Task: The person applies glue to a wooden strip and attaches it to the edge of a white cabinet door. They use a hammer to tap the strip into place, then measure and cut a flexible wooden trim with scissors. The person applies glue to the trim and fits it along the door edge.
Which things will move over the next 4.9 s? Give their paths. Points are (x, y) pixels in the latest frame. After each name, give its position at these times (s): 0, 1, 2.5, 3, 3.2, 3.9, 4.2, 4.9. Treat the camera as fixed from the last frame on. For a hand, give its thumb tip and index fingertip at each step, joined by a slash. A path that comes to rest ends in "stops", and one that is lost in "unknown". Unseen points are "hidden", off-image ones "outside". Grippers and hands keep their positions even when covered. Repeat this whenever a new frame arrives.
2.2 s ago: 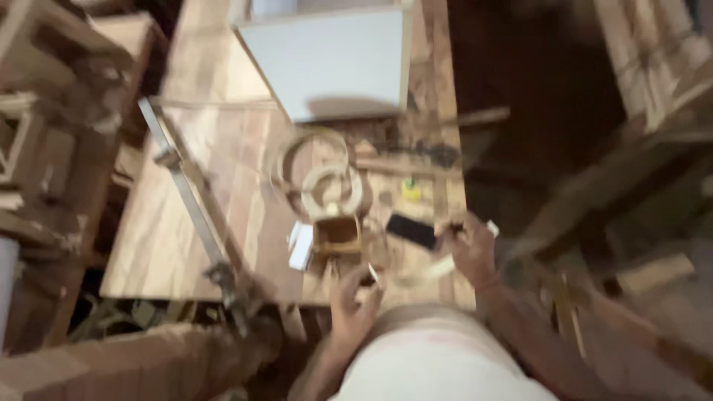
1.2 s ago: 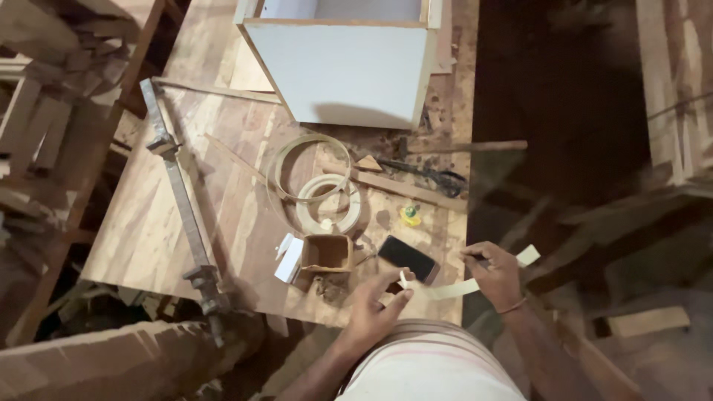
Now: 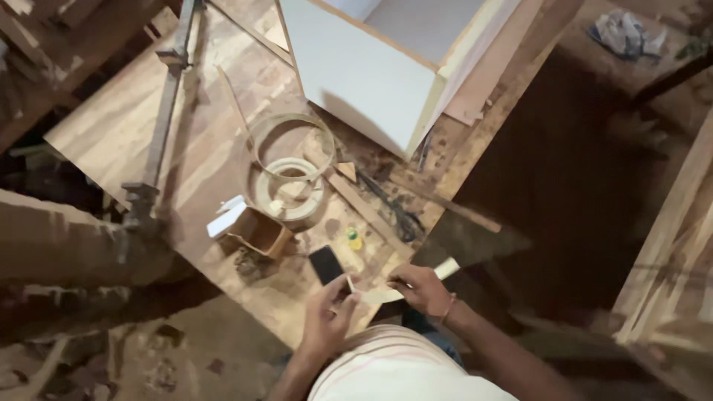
cream flexible edge trim strip: (401, 293) (408, 214) (425, 246) (440, 244) (435, 235) (415, 224) (377, 236) (353, 267)
yellow glue bottle with green cap: (354, 239) (354, 239) (354, 239) (354, 239) (354, 239) (354, 239) (354, 239) (359, 226)
small wooden glue spreader: (399, 282) (459, 233) (470, 172) (460, 155) hidden hidden hidden hidden
left hand: (355, 296)/(352, 279) (367, 262)/(356, 250) (402, 289)/(388, 283) (409, 287)/(396, 285) (408, 285)/(394, 282) (396, 297)/(378, 293) (364, 333)/(344, 330) (313, 345)/(294, 337)
right hand: (390, 286)/(391, 280) (462, 230)/(462, 225) (467, 166)/(467, 164) (461, 153)/(461, 151) (446, 178)/(448, 183) (410, 226)/(411, 235) (366, 236)/(368, 254) (362, 221)/(354, 224)

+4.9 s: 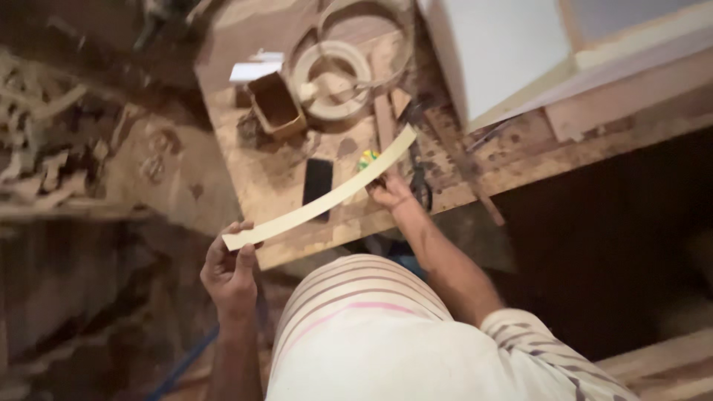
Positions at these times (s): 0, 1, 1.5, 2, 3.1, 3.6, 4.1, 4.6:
cream flexible edge trim strip: (330, 200) (653, 243) outside outside outside outside outside outside
yellow glue bottle with green cap: (370, 163) outside outside outside outside outside outside outside
left hand: (247, 245)/(235, 227) (549, 211)/(553, 188) (608, 216)/(614, 191) (615, 209)/(616, 185) (621, 201)/(622, 171) (621, 200)/(621, 171) stops
right hand: (378, 159)/(370, 157) outside outside outside outside outside outside outside

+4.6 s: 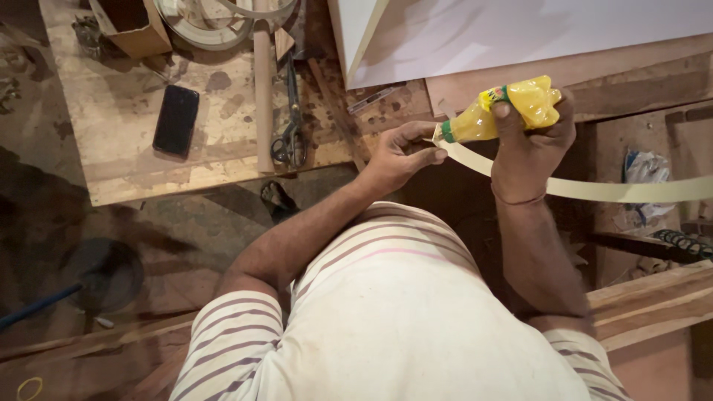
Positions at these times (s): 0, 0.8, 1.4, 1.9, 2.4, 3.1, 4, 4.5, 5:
cream flexible edge trim strip: (570, 189) (565, 187) (561, 171) (539, 165) (522, 162) (499, 149) (402, 127) (410, 134) (422, 128)
yellow glue bottle with green cap: (501, 111) (503, 116) (506, 126) (518, 137) (535, 140) (547, 134) (506, 113) (491, 98) (532, 114)
left hand: (439, 153)/(445, 127) (437, 155)/(443, 130) (427, 152)/(431, 128) (424, 150)/(426, 128) (426, 151)/(428, 130) (416, 149)/(417, 128) (331, 133)/(330, 116) (349, 160)/(341, 146) (363, 152)/(355, 139)
right hand: (501, 102)/(526, 97) (502, 107)/(526, 100) (500, 120)/(524, 114) (509, 132)/(534, 127) (524, 135)/(543, 134) (538, 127)/(557, 127) (509, 110)/(500, 108) (491, 91)/(481, 91) (532, 111)/(524, 105)

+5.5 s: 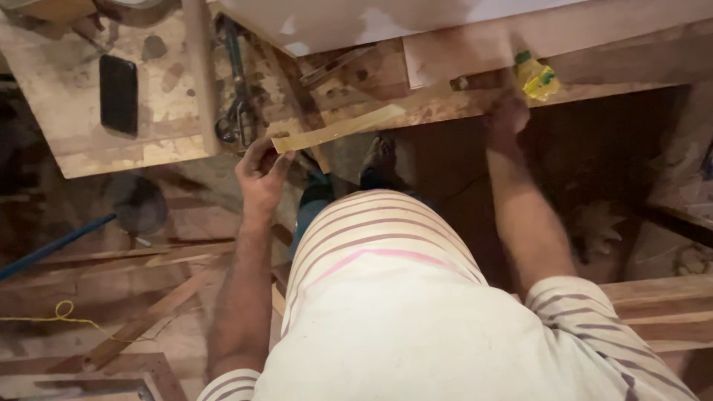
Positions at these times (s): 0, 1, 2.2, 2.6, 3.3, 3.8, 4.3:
cream flexible edge trim strip: (370, 119) (389, 114) (415, 104) (415, 107) (423, 109) (420, 105) (430, 120)
small wooden glue spreader: hidden (507, 100) (438, 123) (441, 127) (448, 123) (421, 121) (383, 118)
left hand: (289, 152)/(280, 135) (318, 139)/(313, 123) (360, 130)/(360, 111) (359, 132)/(358, 114) (364, 134)/(362, 116) (362, 133)/(358, 116) (364, 131)/(361, 111)
right hand: (513, 79)/(499, 87) (493, 92)/(496, 94) (451, 127)/(452, 121) (448, 136)/(447, 128) (451, 125)/(457, 118) (419, 121)/(421, 112) (385, 122)/(386, 115)

